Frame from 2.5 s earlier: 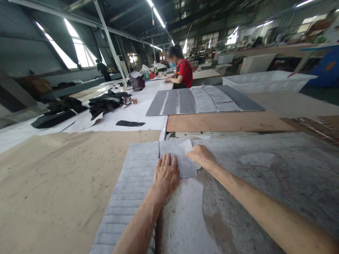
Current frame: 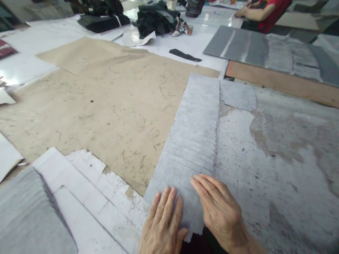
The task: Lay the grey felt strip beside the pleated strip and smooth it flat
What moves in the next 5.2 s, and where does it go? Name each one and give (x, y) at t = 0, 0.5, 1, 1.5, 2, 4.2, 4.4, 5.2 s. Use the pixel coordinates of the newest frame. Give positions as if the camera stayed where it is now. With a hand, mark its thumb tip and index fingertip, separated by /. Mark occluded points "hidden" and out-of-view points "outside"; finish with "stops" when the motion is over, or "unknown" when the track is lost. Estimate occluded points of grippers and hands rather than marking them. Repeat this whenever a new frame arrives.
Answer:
long grey felt strip: (29, 219) (29, 219) (29, 219) (38, 220) (36, 221) (171, 117) (248, 134) (240, 122)

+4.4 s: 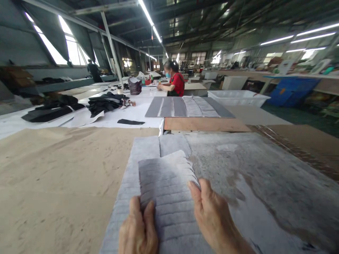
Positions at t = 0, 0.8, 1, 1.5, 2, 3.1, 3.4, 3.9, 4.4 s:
long grey felt strip: (172, 208) (181, 175) (181, 175) (181, 174) (179, 171) (180, 173) (180, 171) (182, 176) (181, 174)
left hand: (146, 208)/(144, 209) (167, 153)/(166, 155) (167, 154)/(166, 156) (166, 153)/(165, 156) (167, 154)/(168, 159) unknown
right hand: (194, 183)/(196, 192) (190, 147)/(192, 151) (190, 148)/(191, 151) (190, 147)/(192, 151) (190, 148)/(192, 151) (190, 149)/(192, 152) (190, 148)/(191, 151) stops

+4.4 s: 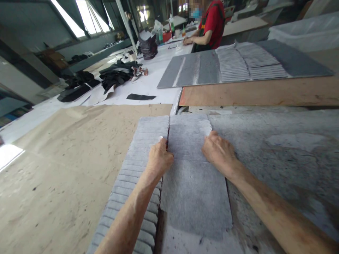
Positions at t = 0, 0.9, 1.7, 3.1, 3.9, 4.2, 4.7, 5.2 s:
long grey felt strip: (193, 169) (195, 163) (195, 169) (195, 171) stops
left hand: (167, 154)/(169, 146) (209, 168)/(196, 147) (210, 166)/(195, 145) (211, 166)/(195, 146) (191, 177)/(188, 156) (198, 208)/(188, 179) (195, 207)/(188, 179) (196, 206)/(189, 178)
right hand: (208, 139)/(210, 139) (215, 136)/(217, 138) (207, 132)/(212, 135) (207, 146)/(212, 152) (201, 164)/(200, 147) (211, 195)/(207, 171) (210, 200)/(207, 176) (217, 163)/(212, 152)

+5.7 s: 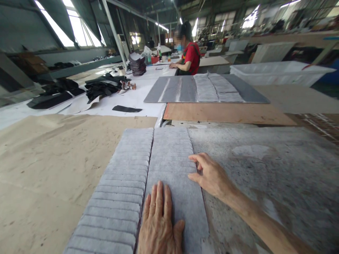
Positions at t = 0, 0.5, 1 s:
right hand: (195, 174)/(190, 161) (194, 173)/(204, 179) (193, 170)/(202, 177)

